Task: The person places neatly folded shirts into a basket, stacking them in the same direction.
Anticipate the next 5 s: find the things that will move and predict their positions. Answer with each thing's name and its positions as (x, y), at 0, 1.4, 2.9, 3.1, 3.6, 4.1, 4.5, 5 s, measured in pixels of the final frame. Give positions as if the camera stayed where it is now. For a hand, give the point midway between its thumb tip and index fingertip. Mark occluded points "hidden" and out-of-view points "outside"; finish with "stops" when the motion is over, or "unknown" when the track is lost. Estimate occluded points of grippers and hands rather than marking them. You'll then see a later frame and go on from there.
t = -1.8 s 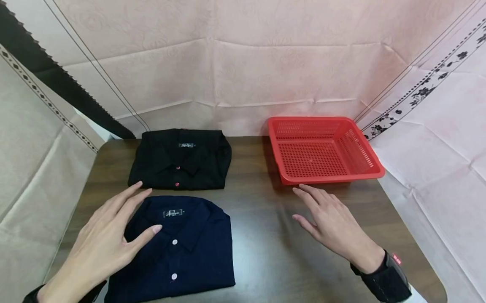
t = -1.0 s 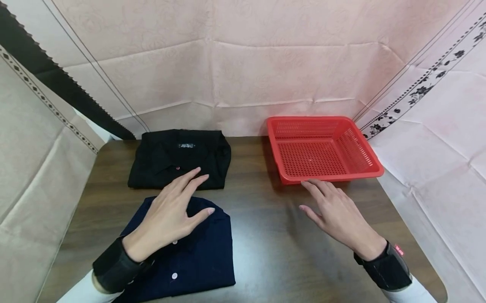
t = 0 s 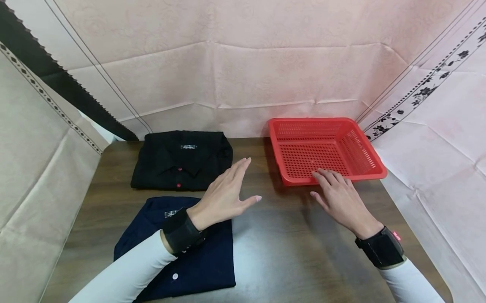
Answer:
red plastic basket: (324, 152) (322, 160) (319, 183) stops
left hand: (253, 178) (276, 187) (278, 223) (277, 222) (258, 212) (223, 209) (185, 205) (155, 205)
right hand: (310, 183) (304, 198) (304, 228) (303, 227) (286, 217) (267, 210) (254, 207) (237, 206)

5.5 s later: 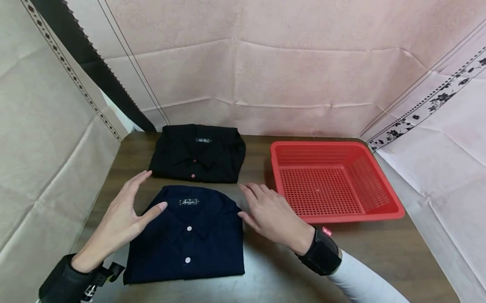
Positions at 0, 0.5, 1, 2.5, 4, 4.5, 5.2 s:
folded navy shirt with white buttons: (188, 233) (188, 233) (188, 233) (190, 235) (214, 209) (243, 190) (277, 173)
left hand: (156, 187) (143, 192) (141, 203) (158, 220) (176, 195) (207, 175) (245, 158)
right hand: (237, 200) (229, 207) (229, 204) (214, 213) (241, 195) (270, 178) (303, 161)

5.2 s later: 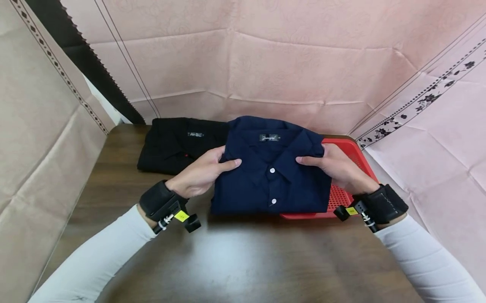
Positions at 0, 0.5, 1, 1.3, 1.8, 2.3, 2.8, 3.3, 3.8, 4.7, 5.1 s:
folded navy shirt with white buttons: (272, 169) (294, 163) (310, 161) (319, 164) (324, 169) (318, 178) stops
left hand: (239, 154) (264, 147) (284, 144) (293, 146) (294, 153) (293, 165) (292, 159) (294, 154) (287, 161) (248, 154) (223, 151)
right hand: (297, 158) (316, 153) (330, 149) (337, 150) (343, 158) (335, 162) (337, 159) (337, 153) (329, 153) (315, 157) (305, 156)

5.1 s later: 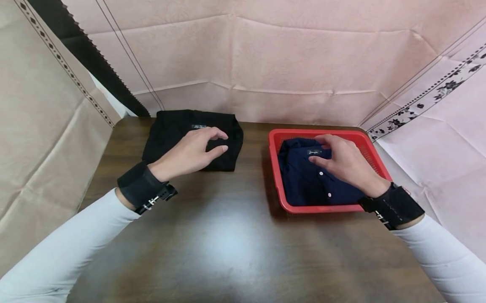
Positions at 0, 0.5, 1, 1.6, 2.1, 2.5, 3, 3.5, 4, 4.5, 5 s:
folded black shirt with red buttons: (193, 141) (193, 141) (193, 141) (193, 141) (193, 141) (193, 141) (193, 141) (193, 141) (194, 147) (195, 158) (195, 171)
left hand: (225, 144) (202, 138) (185, 135) (176, 134) (178, 137) (174, 140) (172, 145) (174, 154) (173, 164) (172, 177) (170, 191)
right hand: (311, 149) (288, 144) (253, 139) (222, 135) (207, 139) (208, 141) (205, 154) (203, 163) (204, 170) (206, 183) (208, 198)

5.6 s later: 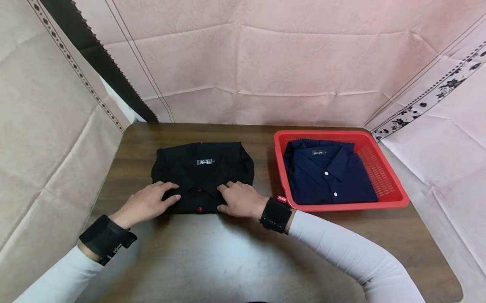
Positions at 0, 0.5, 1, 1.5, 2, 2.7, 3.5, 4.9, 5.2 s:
folded black shirt with red buttons: (202, 178) (200, 180) (200, 179) (200, 178) (200, 178) (199, 180) (207, 165) (302, 152) (321, 158)
left hand: (177, 191) (152, 166) (155, 167) (160, 170) (168, 178) (169, 175) (172, 155) (263, 136) (283, 142)
right hand: (216, 197) (234, 159) (235, 160) (232, 167) (229, 166) (224, 166) (232, 148) (327, 133) (342, 147)

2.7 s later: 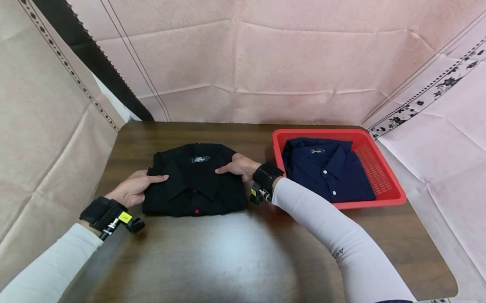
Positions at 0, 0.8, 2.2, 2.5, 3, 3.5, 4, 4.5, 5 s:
folded black shirt with red buttons: (197, 180) (205, 165) (301, 152) (320, 157) (332, 164) (332, 169) stops
left hand: (166, 175) (169, 155) (262, 135) (282, 141) (297, 153) (304, 161) (307, 152) (319, 175) (313, 183)
right hand: (222, 166) (231, 147) (327, 132) (341, 146) (348, 152) (350, 162) (350, 164) (344, 157) (330, 173)

